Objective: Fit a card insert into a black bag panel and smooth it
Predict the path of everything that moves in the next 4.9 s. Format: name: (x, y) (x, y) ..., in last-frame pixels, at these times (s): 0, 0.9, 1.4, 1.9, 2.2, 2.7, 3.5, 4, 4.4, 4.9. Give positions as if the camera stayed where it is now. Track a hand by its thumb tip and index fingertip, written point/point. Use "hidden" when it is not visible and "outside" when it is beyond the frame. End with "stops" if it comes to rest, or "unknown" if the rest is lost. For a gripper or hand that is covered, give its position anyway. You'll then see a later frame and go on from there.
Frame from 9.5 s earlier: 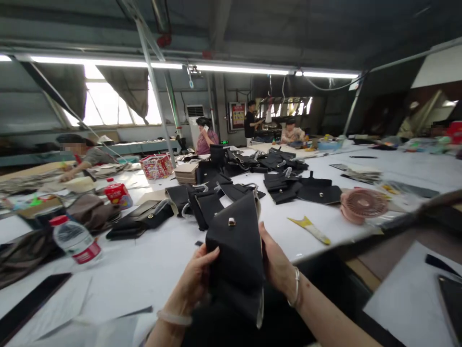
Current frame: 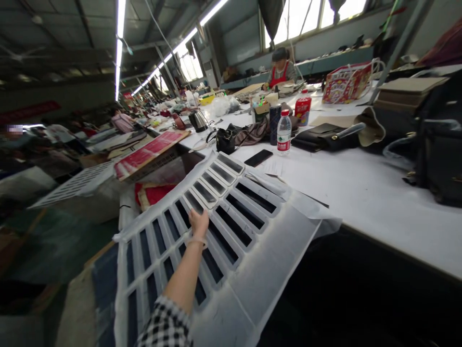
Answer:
cream-edged card insert with black flap: (194, 202) (194, 202) (224, 193) (309, 168) hidden hidden hidden hidden outside outside

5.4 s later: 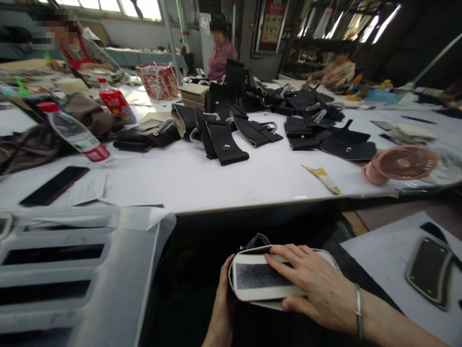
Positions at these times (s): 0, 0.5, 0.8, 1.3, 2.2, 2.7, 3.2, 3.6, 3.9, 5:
black bag panel with clasp and handle: (271, 270) (269, 263) stops
cream-edged card insert with black flap: (285, 277) (284, 271) (286, 274) (287, 276) (291, 273) (294, 272) (292, 273) (294, 272) (294, 273) (290, 274)
right hand: (284, 297)/(264, 260) (272, 279)/(259, 262) (262, 278)/(248, 268) (256, 279)/(236, 262) (249, 280)/(233, 271) (250, 279)/(239, 268) (242, 280)/(236, 275) (240, 278)/(238, 272) (240, 279)/(237, 271) (247, 282)/(230, 273)

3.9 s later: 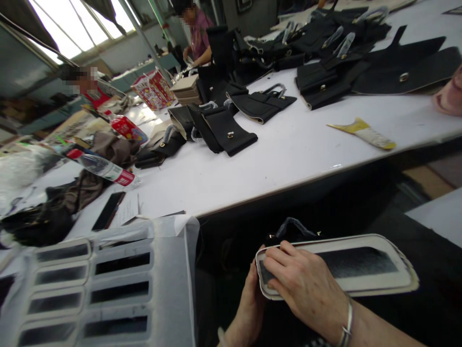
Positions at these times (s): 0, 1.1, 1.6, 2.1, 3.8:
black bag panel with clasp and handle: (309, 251) (302, 252) (302, 250) (302, 248) (307, 238)
cream-edged card insert with black flap: (335, 266) (328, 271) (321, 266) (322, 268) (323, 260)
right hand: (270, 275)/(264, 269) (278, 280)/(258, 271) (286, 280)/(258, 272) (279, 282)/(256, 271) (355, 227)/(347, 243)

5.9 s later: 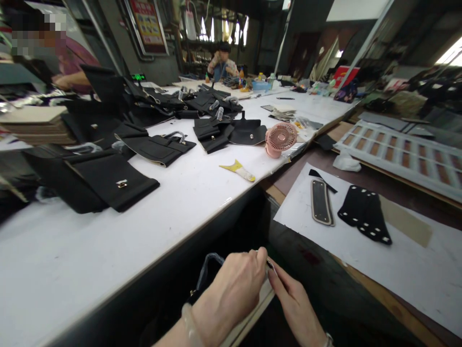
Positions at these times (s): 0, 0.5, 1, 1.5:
black bag panel with clasp and handle: (209, 284) (227, 293) (225, 291) (223, 289)
cream-edged card insert with black flap: (235, 313) (234, 302) stops
left hand: (252, 273)/(262, 269) (256, 255)/(265, 260) (257, 255)/(263, 258) (257, 254)/(261, 256)
right hand: (269, 268)/(262, 256) (266, 266)/(261, 251) (267, 267)/(262, 252) (266, 255)/(263, 272)

